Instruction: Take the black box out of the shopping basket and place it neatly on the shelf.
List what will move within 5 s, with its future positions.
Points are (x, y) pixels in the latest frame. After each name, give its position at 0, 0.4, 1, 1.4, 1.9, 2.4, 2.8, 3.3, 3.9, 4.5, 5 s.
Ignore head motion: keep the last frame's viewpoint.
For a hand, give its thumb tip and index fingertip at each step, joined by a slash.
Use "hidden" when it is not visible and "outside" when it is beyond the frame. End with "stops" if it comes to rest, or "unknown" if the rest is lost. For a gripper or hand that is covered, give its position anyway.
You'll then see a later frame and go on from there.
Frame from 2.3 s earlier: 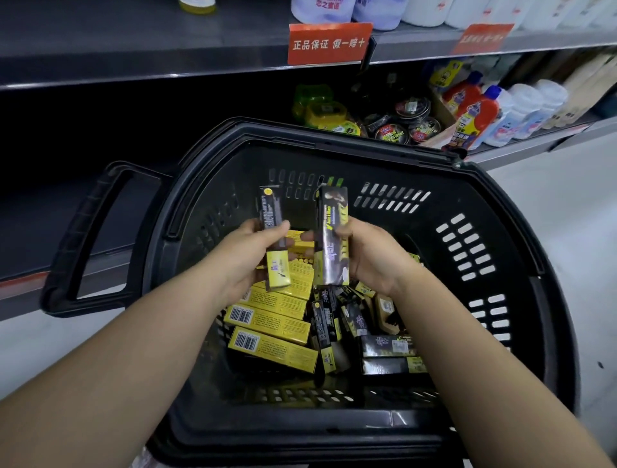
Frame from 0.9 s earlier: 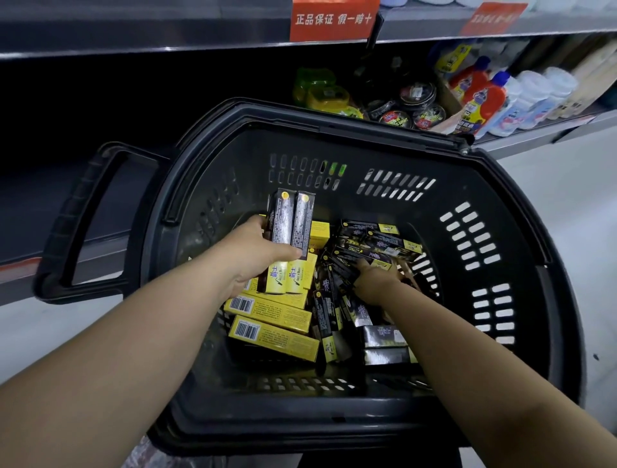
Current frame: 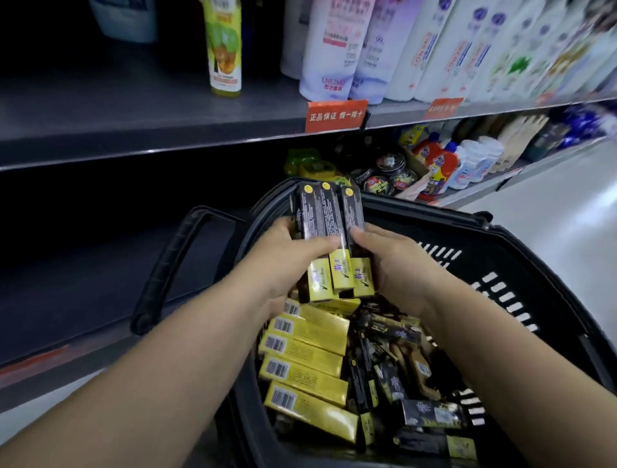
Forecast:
black and yellow box: (315, 241) (30, 236) outside outside outside outside outside outside outside outside outside
black and yellow box: (335, 236) (89, 228) outside outside outside outside outside outside outside stops
black and yellow box: (357, 241) (161, 229) outside outside outside outside stops
left hand: (349, 238)/(316, 221) (99, 242)/(134, 215) outside outside outside outside outside outside outside outside outside
right hand: (345, 228)/(332, 228) (123, 219)/(145, 167) outside outside outside outside outside outside outside outside outside

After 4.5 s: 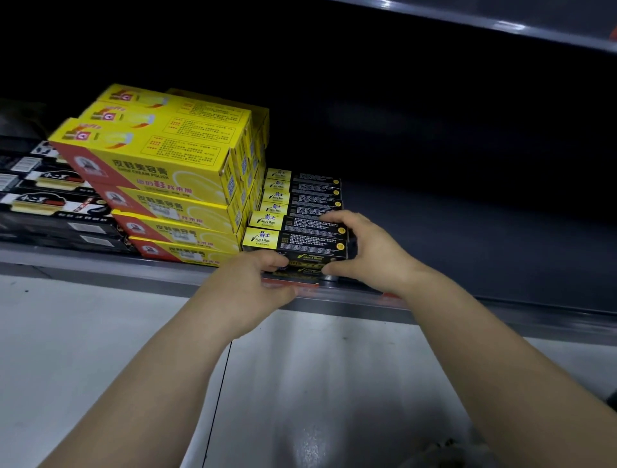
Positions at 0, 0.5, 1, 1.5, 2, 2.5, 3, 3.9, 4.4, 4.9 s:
left hand: (301, 283)/(291, 253) (473, 271)/(489, 249) unknown
right hand: (320, 269)/(316, 214) (491, 265)/(471, 218) outside outside outside outside outside outside outside unknown

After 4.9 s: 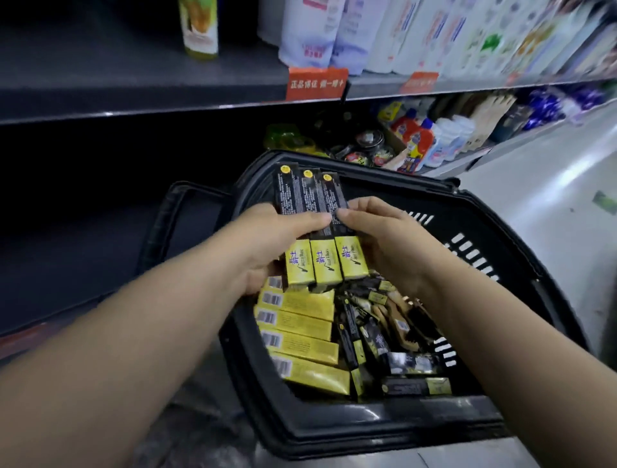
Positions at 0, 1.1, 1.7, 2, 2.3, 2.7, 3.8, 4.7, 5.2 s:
black and yellow box: (293, 227) outside outside outside outside outside outside outside hidden
black and yellow box: (318, 229) outside outside outside outside outside outside outside hidden
black and yellow box: (342, 227) outside outside outside outside outside outside outside hidden
left hand: (339, 219)/(313, 220) outside outside outside outside outside outside outside (259, 301)/(284, 267)
right hand: (331, 214)/(335, 215) outside outside outside outside outside outside outside (316, 271)/(311, 279)

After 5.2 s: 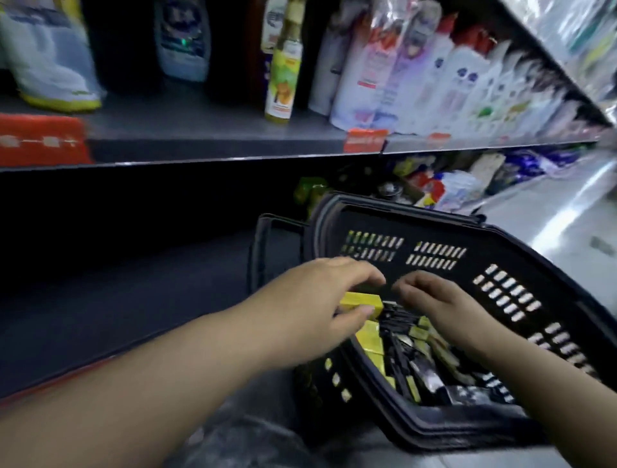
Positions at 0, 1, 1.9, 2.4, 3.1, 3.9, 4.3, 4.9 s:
black and yellow box: hidden (434, 301) (412, 296) (410, 294) (436, 282) (424, 281) (436, 257) (211, 260)
black and yellow box: hidden hidden (432, 375) (442, 374) (450, 302) (440, 294) (456, 265) (236, 271)
black and yellow box: hidden hidden hidden hidden hidden (461, 284) (485, 270) (299, 263)
left hand: (381, 300)/(396, 271) (404, 311)/(399, 304) (423, 304)/(402, 287) (423, 290)/(398, 288) (461, 293)/(424, 276) (449, 275)/(405, 271) (467, 250)/(434, 250) (241, 254)/(242, 260)
right hand: (395, 289)/(391, 296) (432, 296)/(412, 280) (438, 367)/(424, 349) (419, 355)/(417, 360) (463, 300)/(457, 308) (453, 259)/(441, 262) (456, 243)/(441, 252) (262, 240)/(267, 242)

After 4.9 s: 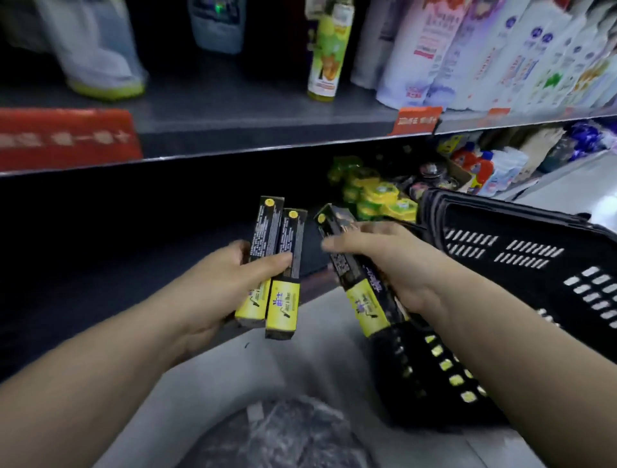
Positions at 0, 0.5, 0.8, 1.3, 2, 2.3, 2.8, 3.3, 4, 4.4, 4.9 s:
black and yellow box: (260, 261) outside outside outside outside outside outside outside outside outside hidden
black and yellow box: (286, 273) (58, 353) outside outside outside outside outside outside outside outside hidden
black and yellow box: (357, 270) (133, 341) (26, 291) outside outside outside outside outside outside outside hidden
left hand: (293, 256)/(290, 259) (58, 335)/(66, 321) outside outside outside outside outside outside outside outside (270, 305)/(278, 290)
right hand: (316, 243)/(317, 241) (114, 305)/(112, 294) (31, 281)/(61, 273) outside outside outside outside outside outside outside (339, 287)/(335, 269)

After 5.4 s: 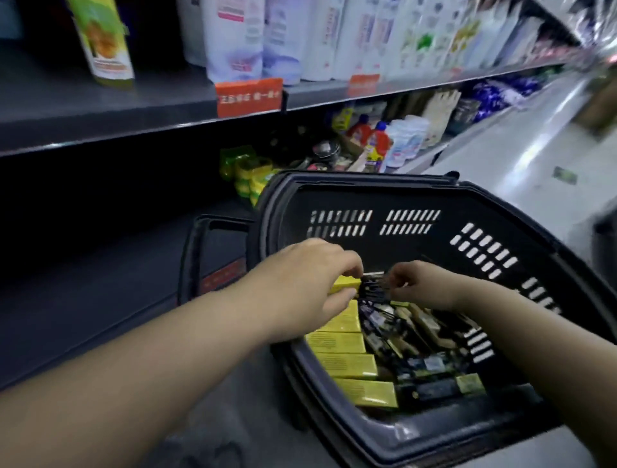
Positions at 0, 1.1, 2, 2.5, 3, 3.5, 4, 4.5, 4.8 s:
black and yellow box: hidden (358, 289) (348, 280) (347, 281) (353, 278) (354, 270) (344, 275) (355, 254) (295, 205)
black and yellow box: hidden hidden (371, 271) (365, 279) (372, 278) (374, 269) (362, 276) (375, 253) (324, 208)
black and yellow box: (431, 365) (431, 365) (431, 365) (432, 359) (405, 276) (395, 272) (379, 279) (394, 253) (352, 211)
black and yellow box: (443, 388) (443, 388) (443, 388) (443, 388) (443, 388) (443, 388) (450, 384) (437, 262) (379, 220)
left hand: (363, 283)/(368, 266) (361, 290)/(340, 288) (383, 283)/(343, 277) (375, 280)/(358, 279) (381, 269)/(374, 279) (395, 257)/(368, 260) (389, 283)/(344, 268) (406, 256)/(356, 246) (364, 222)/(327, 203)
right hand: (385, 295)/(385, 292) (368, 290)/(365, 292) (392, 302)/(389, 291) (420, 357)/(418, 349) (414, 288)/(384, 267) (382, 264)/(395, 274) (445, 392)/(443, 386) (410, 247)/(400, 250) (356, 191)/(340, 174)

